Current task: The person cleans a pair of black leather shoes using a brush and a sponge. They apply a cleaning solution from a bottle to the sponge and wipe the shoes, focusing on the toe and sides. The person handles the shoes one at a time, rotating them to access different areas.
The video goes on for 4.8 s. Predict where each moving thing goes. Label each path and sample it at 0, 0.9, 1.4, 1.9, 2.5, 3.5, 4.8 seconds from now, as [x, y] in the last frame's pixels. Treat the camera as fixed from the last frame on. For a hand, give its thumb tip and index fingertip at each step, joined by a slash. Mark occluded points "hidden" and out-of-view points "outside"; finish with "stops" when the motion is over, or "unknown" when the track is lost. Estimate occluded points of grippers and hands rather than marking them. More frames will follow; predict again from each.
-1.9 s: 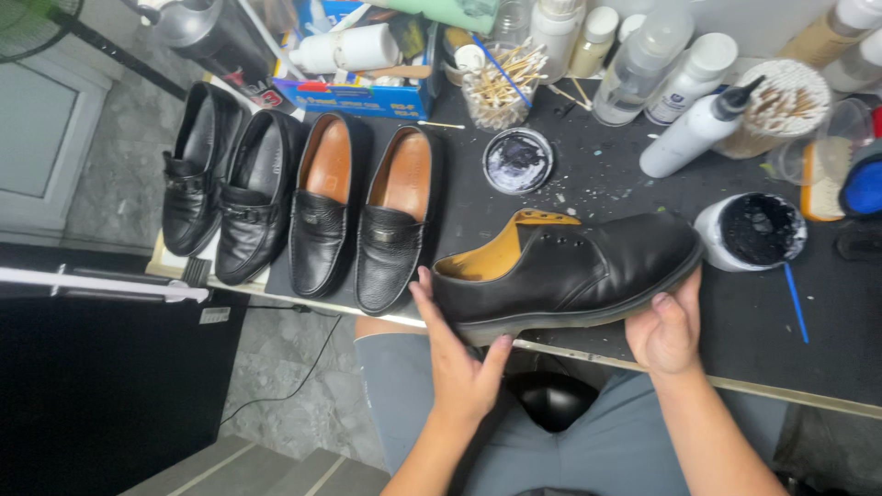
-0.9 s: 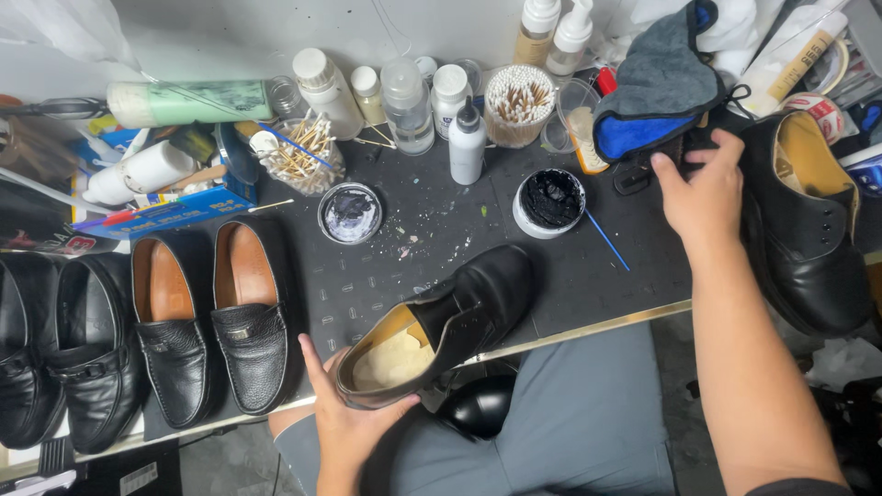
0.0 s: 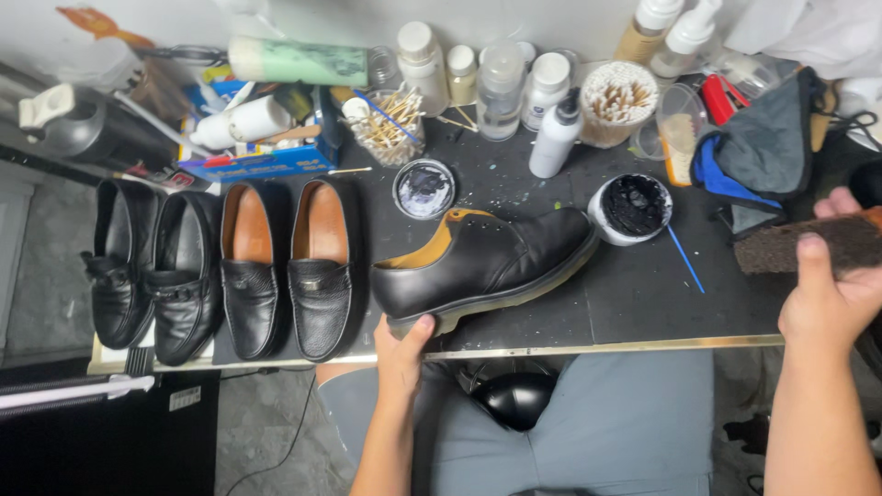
black leather lace-up shoe: [485, 265] [502, 240] [464, 276] [468, 273] [452, 281] [462, 282] [494, 284]
wooden shoe brush: [810, 242] [452, 289] [531, 249] [539, 242] [513, 256] [522, 254] [659, 264]
left hand: [428, 320]/[419, 295] [452, 325]/[438, 297] [445, 328]/[439, 308] [455, 333]/[443, 307] [456, 329]/[449, 308] [453, 338]/[445, 318] [445, 355]/[432, 318]
right hand: [803, 243]/[845, 215] [457, 332]/[415, 324] [526, 273]/[491, 251] [524, 269]/[494, 248] [512, 284]/[479, 265] [528, 291]/[480, 275] [641, 293]/[622, 280]

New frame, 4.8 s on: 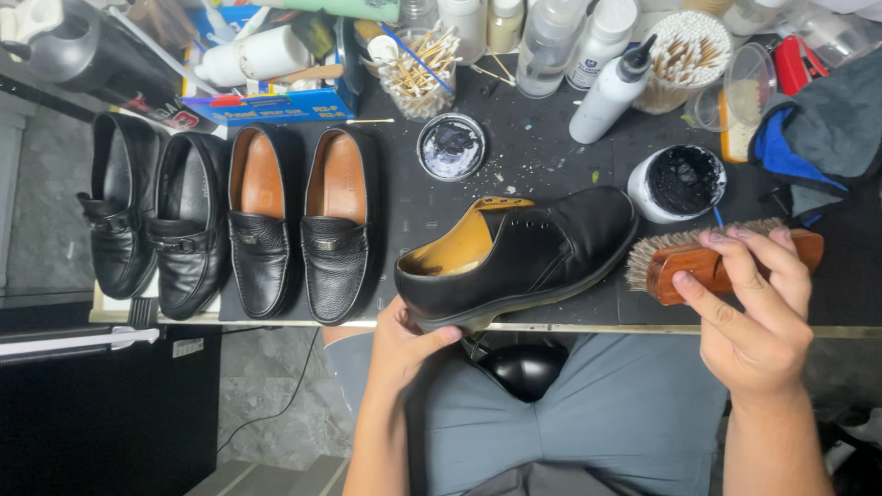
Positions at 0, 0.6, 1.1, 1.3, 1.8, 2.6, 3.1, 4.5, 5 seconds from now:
black leather lace-up shoe: [517, 258] [517, 277] [514, 275] [523, 268] [532, 266] [522, 269] [535, 258] [519, 238] [529, 226]
wooden shoe brush: [726, 262] [695, 290] [640, 274] [711, 273] [783, 230] [766, 248] stops
left hand: [459, 333]/[445, 290] [452, 348]/[417, 280] [447, 348]/[410, 284] [434, 340]/[390, 302] [548, 315]/[536, 283] [550, 364]/[558, 346] [536, 339]/[525, 291] [417, 232]/[453, 249] [501, 271]/[513, 279]
right hand: [691, 287]/[673, 272] [681, 301]/[707, 273] [627, 296]/[642, 259] [697, 291]/[723, 258] [778, 247]/[790, 226] [599, 319]/[574, 293] [597, 320]/[588, 288] [741, 271]/[763, 229] [667, 280]/[678, 231]

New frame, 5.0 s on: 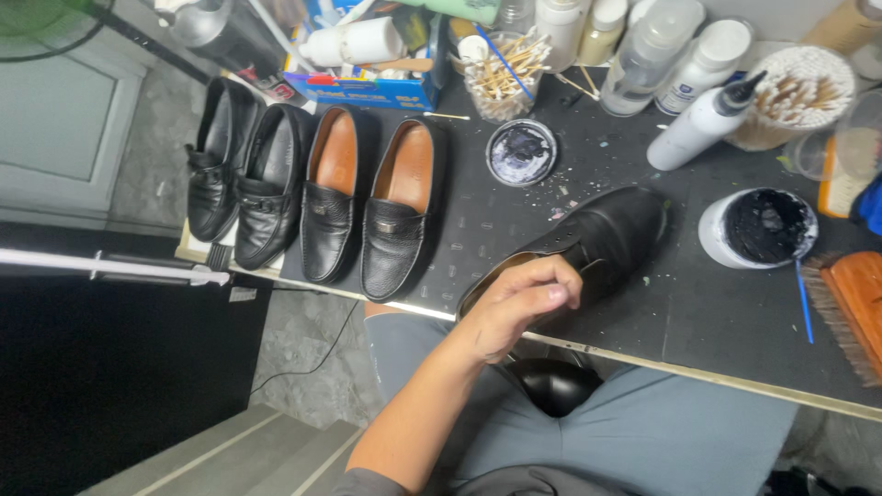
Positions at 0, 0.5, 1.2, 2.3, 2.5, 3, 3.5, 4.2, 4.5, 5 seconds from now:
black leather lace-up shoe: [595, 248] [573, 244] [555, 281] [549, 288] [559, 282] [557, 331] [563, 337] [548, 330] [546, 315] [537, 331]
left hand: [558, 287]/[567, 297] [419, 290]/[484, 313] [422, 256]/[466, 271] [502, 381]/[461, 338] [505, 372]/[460, 328] [459, 333]/[430, 305] [455, 317]/[441, 281] [545, 199]/[577, 182] [579, 207]/[616, 203] [585, 237]/[603, 241]
right hand: [738, 332]/[760, 283] [670, 309]/[688, 236] [595, 340]/[587, 255] [605, 329]/[598, 244] [685, 294]/[606, 224] [744, 266]/[628, 260] [750, 296]/[635, 275] [590, 398]/[583, 340] [564, 379]/[555, 318] [549, 384]/[528, 322]

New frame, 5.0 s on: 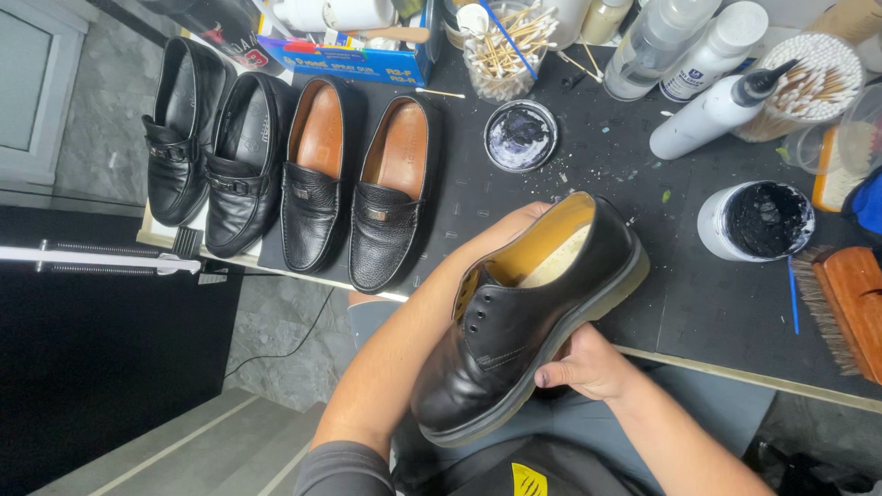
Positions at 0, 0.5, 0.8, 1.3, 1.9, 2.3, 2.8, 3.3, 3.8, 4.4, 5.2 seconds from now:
black leather lace-up shoe: [526, 320] [548, 223] [545, 216] [546, 217] [544, 241] [526, 259] [543, 261] [548, 262] [561, 275] [582, 274] [581, 275]
black leather lace-up shoe: hidden hidden hidden hidden hidden hidden hidden outside outside outside [683, 266]
left hand: [579, 224]/[597, 228] [440, 282]/[455, 233] [452, 252]/[451, 224] [467, 262]/[450, 234] [476, 297]/[465, 258] [515, 340]/[428, 269] [533, 353]/[438, 298] [543, 350]/[453, 289] [552, 380]/[503, 303] [517, 353]/[552, 344] [499, 351]/[556, 342]
right hand: [540, 376]/[517, 310] [521, 279]/[517, 250] [606, 301]/[552, 283] [678, 259]/[600, 235] [697, 248]/[623, 217] [728, 247]/[612, 200] [681, 272]/[637, 192] [634, 333]/[673, 271] outside outside [679, 395]/[710, 345]

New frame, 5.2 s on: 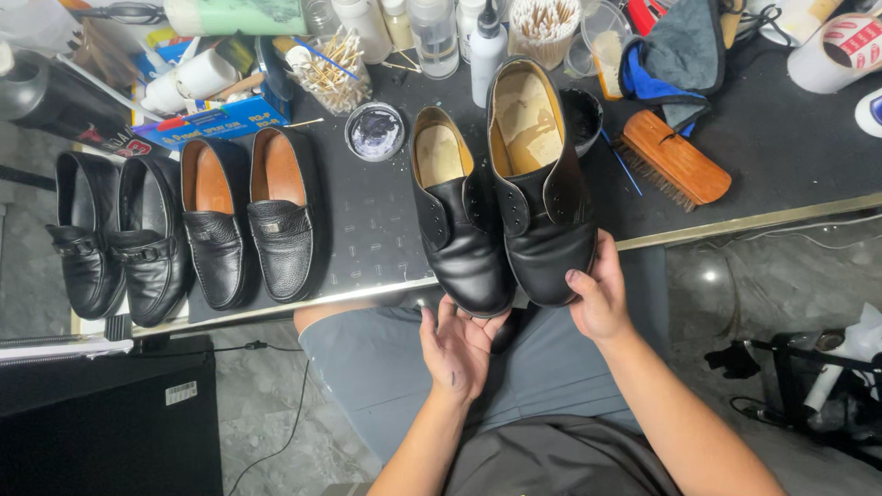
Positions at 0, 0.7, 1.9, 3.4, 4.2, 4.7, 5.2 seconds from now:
black leather lace-up shoe: [458, 218] [456, 217] [453, 211] [508, 187] [497, 191] [466, 186] [445, 194]
black leather lace-up shoe: [540, 186] [549, 179] [579, 178] [784, 114] stops
left hand: [422, 305]/[468, 281] [430, 309]/[465, 284] [499, 317]/[470, 270] [485, 189]/[463, 137] [487, 215]/[443, 156] [455, 221]/[387, 166] [296, 109]/[284, 98]
right hand: [571, 274]/[578, 229] [575, 269]/[584, 222] [616, 267]/[618, 218] [598, 286]/[651, 222] [663, 109]/[675, 83] [502, 98]/[528, 47] [481, 88]/[505, 41]

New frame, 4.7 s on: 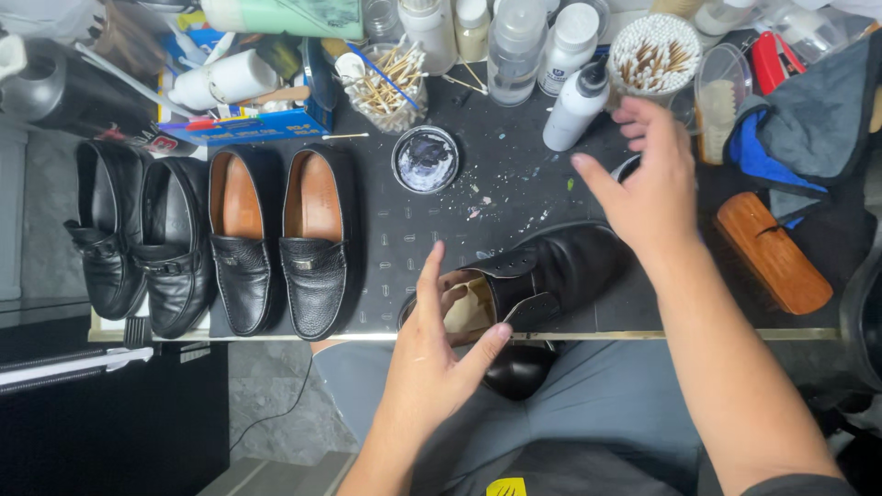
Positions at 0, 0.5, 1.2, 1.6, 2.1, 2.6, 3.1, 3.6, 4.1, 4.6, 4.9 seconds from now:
black leather lace-up shoe: [524, 282] [500, 288] stops
white squeeze bottle with black nozzle: [576, 107] [570, 110] [653, 201] [669, 236] [731, 257] [722, 256] [722, 257] [718, 253] [713, 231] [542, 144] [536, 147]
small black sponge: hidden hidden [299, 81] [499, 318] [558, 320] [568, 323] [565, 320] [565, 317] [565, 321] [547, 341] [561, 347]
left hand: [507, 329]/[432, 244] [332, 159]/[318, 146] [300, 108]/[288, 101] [495, 321]/[513, 311] [554, 320]/[571, 345] [565, 321]/[570, 354] [564, 319]/[561, 347] [565, 319]/[557, 345] [563, 322]/[556, 348] [544, 342]/[526, 366] [560, 328]/[552, 354]
right hand: [578, 163]/[625, 111] [551, 138]/[592, 88] [621, 226]/[665, 166] [648, 244]/[623, 224] [680, 295]/[650, 282] [713, 256]/[648, 266] [715, 251]/[643, 267] [717, 251]/[640, 270] [675, 260]/[639, 251] [531, 167]/[559, 109] [525, 178]/[553, 105]

